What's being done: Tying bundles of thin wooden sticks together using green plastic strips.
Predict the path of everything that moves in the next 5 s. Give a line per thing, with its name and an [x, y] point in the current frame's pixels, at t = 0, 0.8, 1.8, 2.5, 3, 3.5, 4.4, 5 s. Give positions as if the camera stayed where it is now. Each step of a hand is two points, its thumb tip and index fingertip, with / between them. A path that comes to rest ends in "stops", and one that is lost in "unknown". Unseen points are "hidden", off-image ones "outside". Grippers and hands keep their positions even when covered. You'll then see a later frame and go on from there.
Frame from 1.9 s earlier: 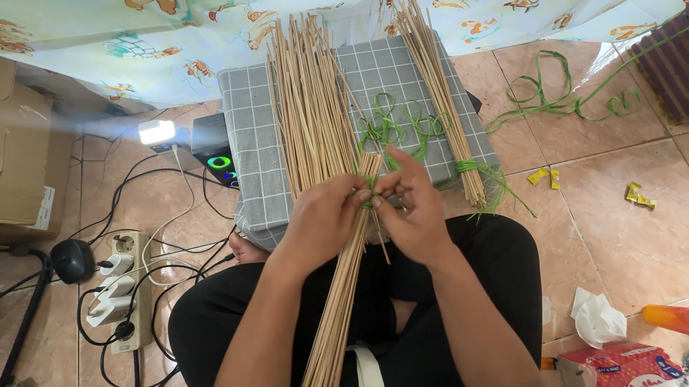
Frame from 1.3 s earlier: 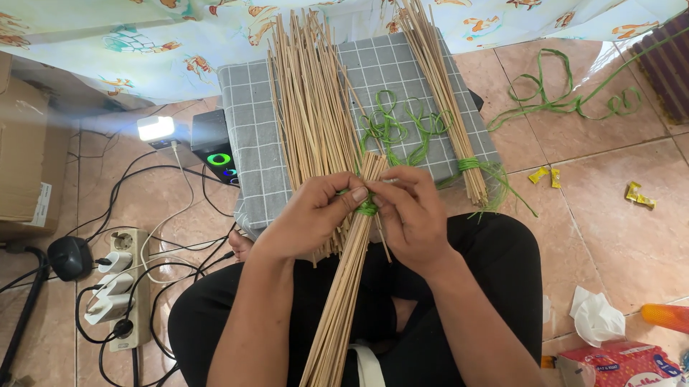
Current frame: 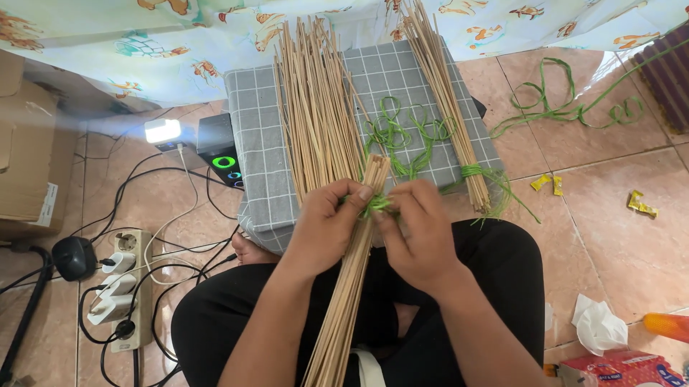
stick bundle tied with green strip: [349, 285] [349, 288] [349, 289] [351, 286] [351, 285] [349, 285] [342, 279] [528, 134]
left hand: [368, 192]/[377, 208] [364, 192]/[372, 217] [359, 190]/[365, 221] [369, 189]/[373, 219] [368, 187]/[380, 213] [367, 185]/[383, 207] [336, 178]/[350, 166] [265, 159]/[269, 141]
right hand: [379, 204]/[380, 215] [379, 205]/[374, 196] [395, 202]/[390, 185] [387, 209]/[378, 214] [378, 216]/[374, 196] [382, 203]/[373, 194] [392, 220]/[371, 206] [588, 220]/[604, 196]

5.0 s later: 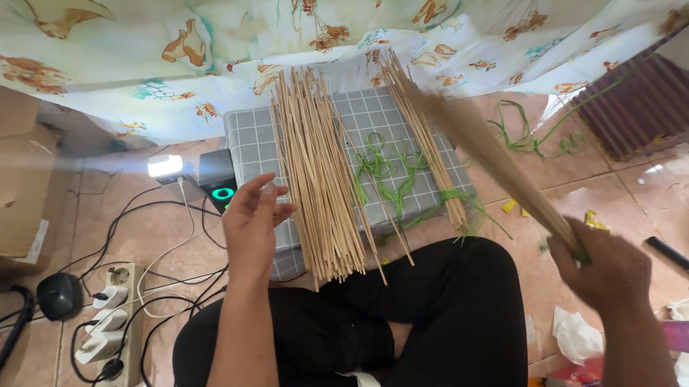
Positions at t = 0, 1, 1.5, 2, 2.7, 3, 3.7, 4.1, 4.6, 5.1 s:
stick bundle tied with green strip: [497, 163] [442, 136] stops
bunch of thin wooden sticks: hidden hidden hidden hidden [297, 169] [303, 179] [317, 158] [289, 133] [258, 122] [275, 117]
left hand: [272, 190]/[275, 174] [305, 207]/[284, 201] [316, 198]/[294, 200] [317, 195]/[300, 194] [313, 189]/[305, 188] [322, 183]/[317, 187] [344, 191]/[342, 204] [324, 188]/[320, 190] [308, 176]/[302, 179] [299, 168]/[297, 171]
right hand: [556, 237]/[566, 215] [456, 178]/[471, 160] [380, 221]/[391, 200] [367, 220]/[378, 198] [370, 219]/[381, 198] [382, 217]/[400, 193] [351, 239]/[348, 220] [359, 231]/[352, 225] [320, 219]/[320, 206] [389, 169]/[409, 142]

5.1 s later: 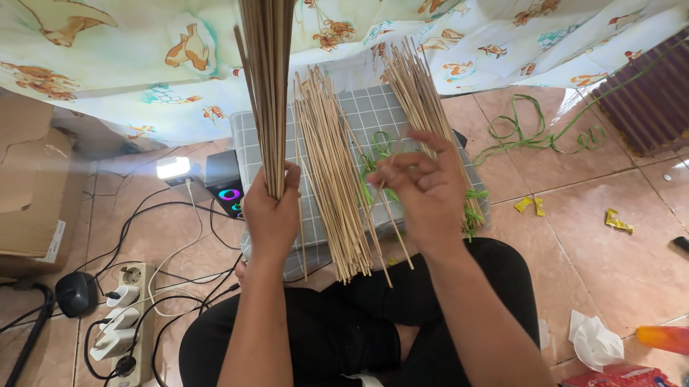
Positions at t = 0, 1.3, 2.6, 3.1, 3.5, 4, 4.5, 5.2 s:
bunch of thin wooden sticks: [269, 118] [219, 114] [165, 156] [220, 135] [233, 109] [232, 110] [227, 127] [197, 144]
left hand: [295, 169]/[293, 173] [282, 173]/[280, 169] [282, 190]/[281, 185] [333, 194]/[335, 185] [293, 171]/[292, 168] [293, 172]/[295, 168] [299, 180]/[309, 179] [311, 191]/[313, 188]
right hand: [386, 169]/[406, 140] [388, 242]/[394, 221] [377, 219]/[346, 223] [354, 220]/[338, 241] [368, 234]/[376, 223] [371, 240]/[370, 223] [381, 226]/[378, 226] [368, 237]/[361, 229]

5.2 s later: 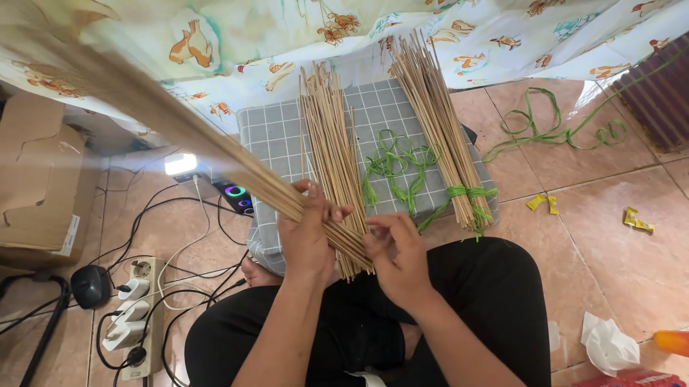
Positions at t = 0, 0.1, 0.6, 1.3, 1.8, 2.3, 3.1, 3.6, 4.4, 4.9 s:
bunch of thin wooden sticks: [199, 140] [190, 153] [164, 133] [184, 118] [199, 142] [202, 151] [237, 134] [329, 122] [268, 114] [195, 125]
green plastic strip: [386, 163] [386, 163] [386, 163] [386, 163] [386, 163] [386, 163] [386, 163] [362, 178] [376, 181] [416, 214]
left hand: [311, 187]/[315, 184] [314, 189]/[319, 188] [281, 169]/[281, 160] [284, 170]/[289, 158] [294, 184]/[313, 183] [308, 188]/[317, 185] [327, 189]/[336, 185] [368, 183]/[358, 184] [314, 180]/[316, 176] [270, 177]/[272, 168]
right hand: [368, 234]/[362, 226] [376, 228]/[358, 221] [371, 231]/[377, 219] [387, 224]/[386, 213] [419, 222]/[409, 213] [363, 237]/[355, 225] [406, 170]/[413, 161] [380, 178]/[375, 175] [454, 215]/[445, 195] [620, 235]/[633, 224]

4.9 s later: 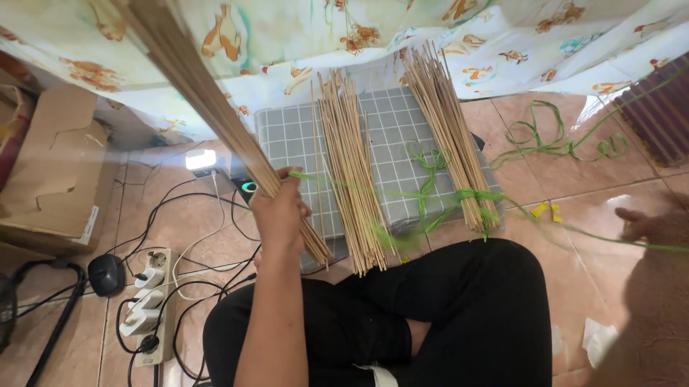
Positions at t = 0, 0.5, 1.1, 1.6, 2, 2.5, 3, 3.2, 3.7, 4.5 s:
bunch of thin wooden sticks: [228, 127] [214, 131] [239, 133] [263, 139] [266, 146] [220, 248] [315, 348] [349, 355] [368, 350] [206, 262]
green plastic strip: [431, 220] [433, 232] [377, 231] [392, 227] [528, 281] [528, 281] [438, 216] [418, 237] [363, 269] [416, 272]
left hand: [295, 179]/[296, 171] [288, 176]/[297, 171] [318, 185]/[330, 183] [339, 196]/[356, 224] [360, 207]/[339, 204] [375, 286]/[356, 282] [394, 307]/[376, 322] [424, 328]/[422, 324] [432, 314]/[421, 321] [365, 249]/[358, 254]

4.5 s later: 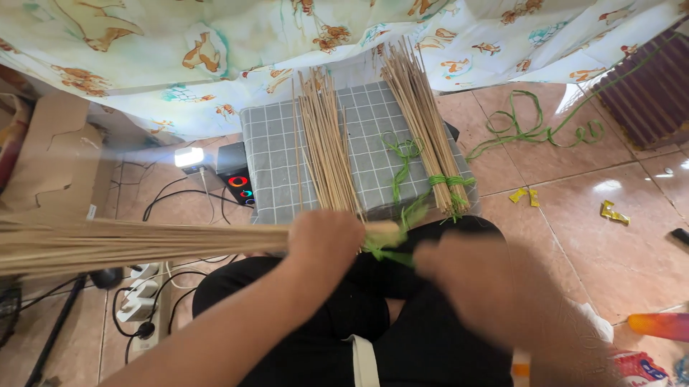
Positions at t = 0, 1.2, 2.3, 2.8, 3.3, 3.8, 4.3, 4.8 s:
bunch of thin wooden sticks: [194, 241] [201, 269] [202, 268] [195, 271] [214, 284] [287, 300] [348, 276] [357, 260]
green plastic strip: [385, 247] [388, 270] [400, 263] [376, 258] [377, 241] [393, 266] [368, 203] [370, 195]
left hand: [343, 230]/[336, 235] [351, 264]/[353, 232] [361, 254]/[353, 258] [341, 248]/[335, 252] [338, 237]/[332, 243] [393, 282]/[365, 275] [375, 206]/[381, 211] [367, 178]/[379, 188]
right hand: [431, 273]/[418, 265] [405, 317]/[400, 308] [432, 293]/[425, 287] [411, 318]/[410, 310] [392, 319]/[388, 309] [384, 222]/[377, 229] [388, 228]/[381, 231] [376, 200]/[374, 217]

